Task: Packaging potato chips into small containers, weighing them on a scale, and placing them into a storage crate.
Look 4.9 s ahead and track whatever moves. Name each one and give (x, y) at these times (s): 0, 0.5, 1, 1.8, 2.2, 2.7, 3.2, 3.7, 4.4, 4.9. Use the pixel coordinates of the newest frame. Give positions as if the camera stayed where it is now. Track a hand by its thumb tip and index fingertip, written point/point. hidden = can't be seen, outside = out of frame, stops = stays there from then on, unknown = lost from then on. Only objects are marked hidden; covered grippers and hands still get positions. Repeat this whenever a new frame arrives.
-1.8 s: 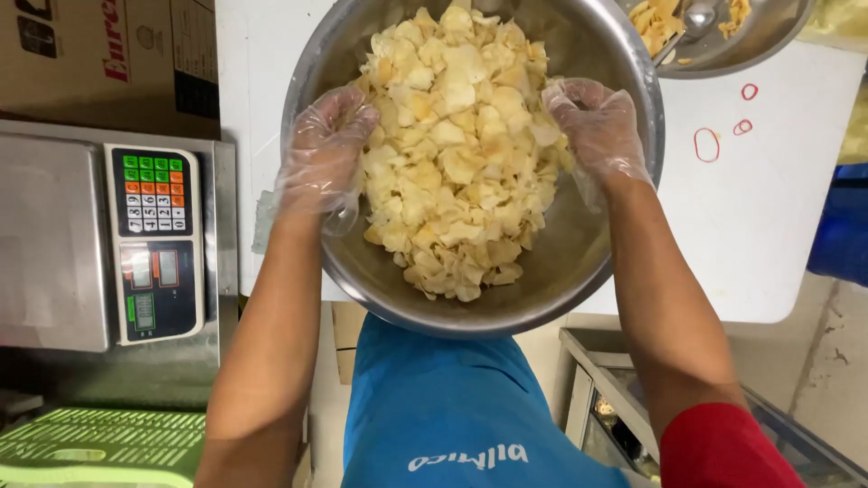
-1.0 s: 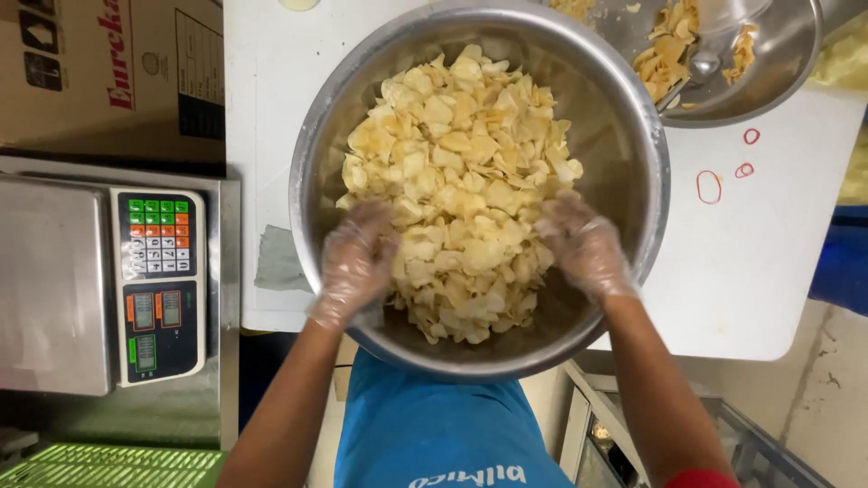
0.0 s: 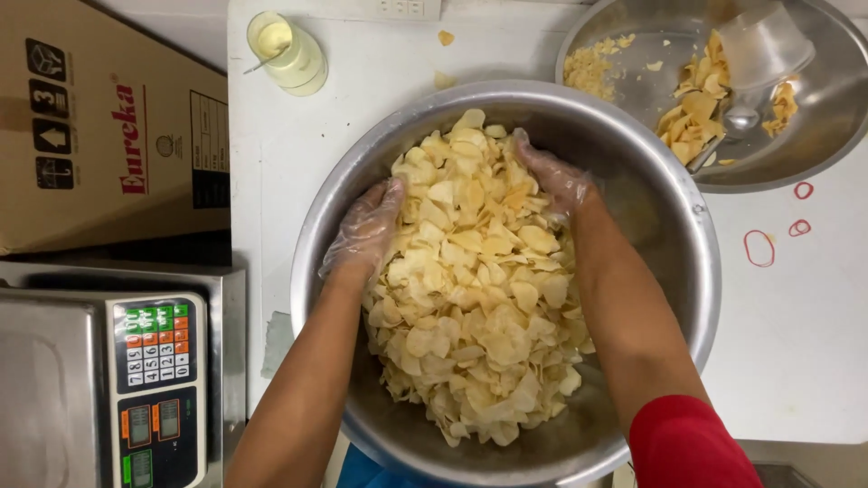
pile of potato chips: (475, 278) (480, 299) (472, 311) (469, 295) (467, 316) (477, 292) (483, 281) (500, 309) (483, 272) (486, 276)
left hand: (407, 183)/(399, 190) (479, 311)/(429, 270) (396, 371)/(399, 353) (404, 243)/(385, 229) (464, 394)/(462, 366) (414, 432)/(399, 405) (414, 442)/(390, 414) (473, 453)/(459, 416) (420, 477)/(415, 445) (381, 400)/(418, 387)
right hand: (508, 133)/(522, 149) (484, 269)/(477, 229) (577, 328)/(562, 302) (472, 191)/(474, 183) (516, 392)/(493, 329) (470, 337)/(462, 322) (584, 292)/(621, 252) (561, 385)/(603, 327) (440, 285)/(427, 248) (525, 338)/(549, 298)

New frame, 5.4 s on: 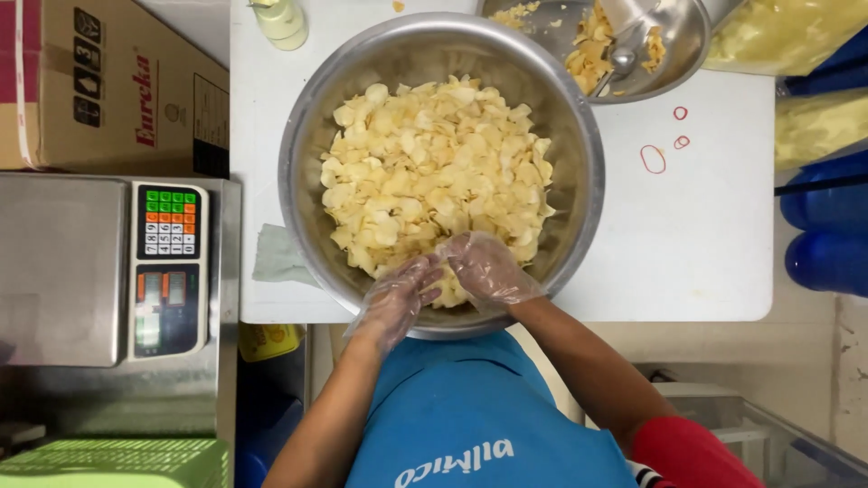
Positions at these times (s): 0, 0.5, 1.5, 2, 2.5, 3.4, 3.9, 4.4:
clear disposable glove: hidden hidden hidden hidden (419, 310) (447, 287) (642, 19) (572, 9)
left hand: (428, 261)/(431, 256) (435, 303)/(446, 287) (435, 312)/(439, 287) (454, 309)/(454, 296) (410, 291)/(440, 267) (457, 281)/(465, 268) (376, 321)/(369, 291) (403, 392)/(396, 386)
right hand: (463, 244)/(461, 235) (457, 296)/(449, 290) (468, 263)/(481, 253) (489, 287)/(482, 289) (479, 279)/(461, 268) (485, 268)/(495, 260) (659, 74)/(650, 85) (577, 34)/(582, 50)

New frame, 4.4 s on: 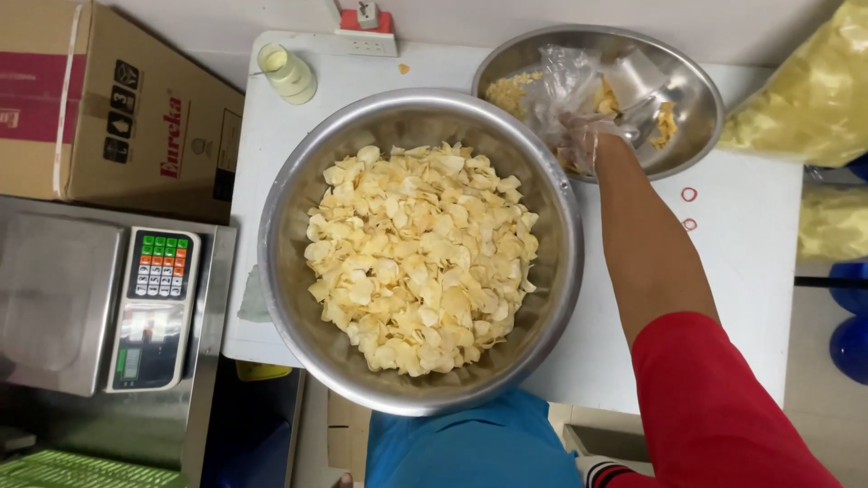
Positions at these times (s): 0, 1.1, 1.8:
clear disposable glove: (563, 88) (549, 103) (549, 103)
left hand: (346, 453)/(346, 442) (367, 447)/(355, 442) (341, 447)/(331, 436)
right hand: (564, 114)/(571, 127) (492, 281)/(484, 276) (523, 241)/(520, 266)

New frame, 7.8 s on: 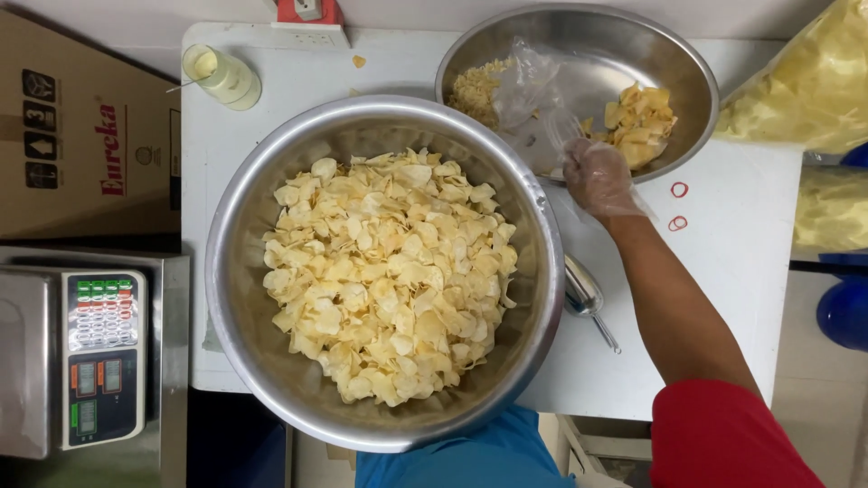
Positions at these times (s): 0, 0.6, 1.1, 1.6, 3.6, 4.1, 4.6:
clear plastic funnel cup: (553, 140) (605, 96) (615, 90) (608, 100) hidden hidden outside
right hand: (572, 158)/(572, 149) (610, 132)/(611, 122) (626, 116)/(631, 118) (624, 113)/(635, 124) unknown

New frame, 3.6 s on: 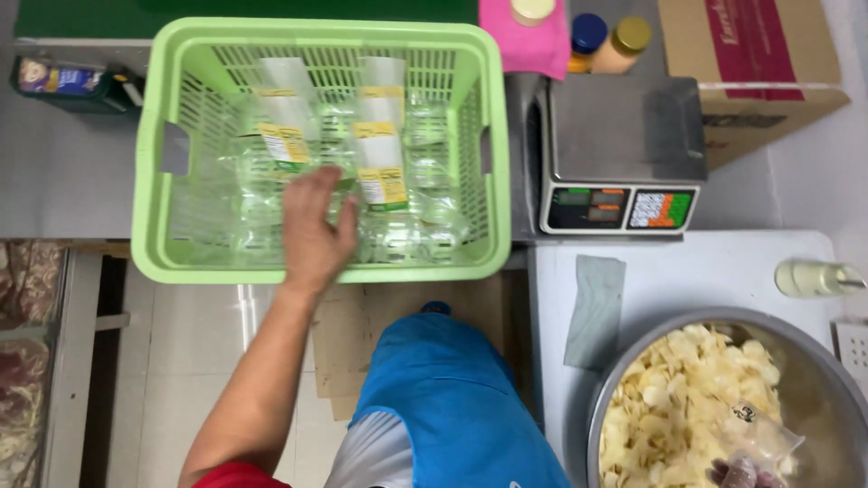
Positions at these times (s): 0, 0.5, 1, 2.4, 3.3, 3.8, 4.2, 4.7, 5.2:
metal scoop: outside outside outside outside outside outside outside (782, 476) (801, 486)
clear plastic funnel cup: hidden hidden (747, 318) (737, 439) (717, 414) (763, 392) (740, 358) (720, 342) (756, 383)
clear pouch with yellow-green label: hidden (195, 121) hidden (688, 391) (687, 467) (736, 444) (719, 410) (709, 393) (745, 414)
left hand: (352, 203)/(347, 178) (195, 98)/(198, 77) unknown

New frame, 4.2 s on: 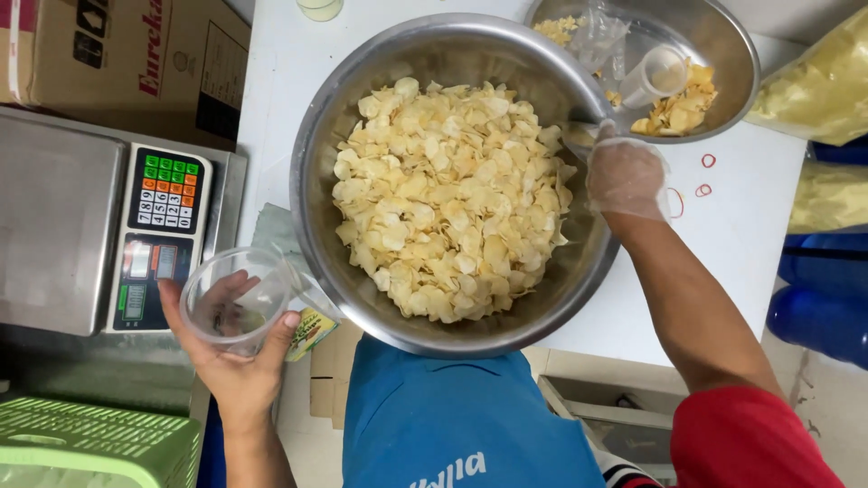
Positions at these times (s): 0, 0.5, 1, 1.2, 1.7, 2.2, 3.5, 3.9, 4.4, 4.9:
metal scoop: (583, 138) (510, 104) (493, 130) (484, 143) (464, 189) (533, 123) (445, 200) (521, 136) (566, 165) (529, 129)
clear plastic funnel cup: (237, 298) (232, 295) (288, 264) (329, 231) (413, 219) (350, 241) (413, 218) (397, 231) (309, 268) (311, 264)
clear pouch with yellow-green label: (304, 323) (296, 313) (321, 287) (328, 269) (333, 275) (337, 280) hidden hidden (313, 309) (311, 302)
left hand: (290, 315)/(166, 281) (285, 312)/(161, 277) (334, 290)/(213, 239) (367, 262)/(256, 199) (436, 249)/(362, 186) (379, 274)/(277, 222) (440, 248)/(349, 189) (426, 265)/(313, 217) (355, 282)/(225, 268) (357, 276)/(229, 261)
right hand: (611, 164)/(614, 126) (511, 123)/(514, 108) (493, 142)/(493, 137) (516, 158)/(504, 148) (512, 181)/(537, 164) (558, 128)/(564, 120) (494, 156)/(491, 162) (603, 135)/(573, 69) (581, 148)/(593, 163) (547, 123)/(557, 128)

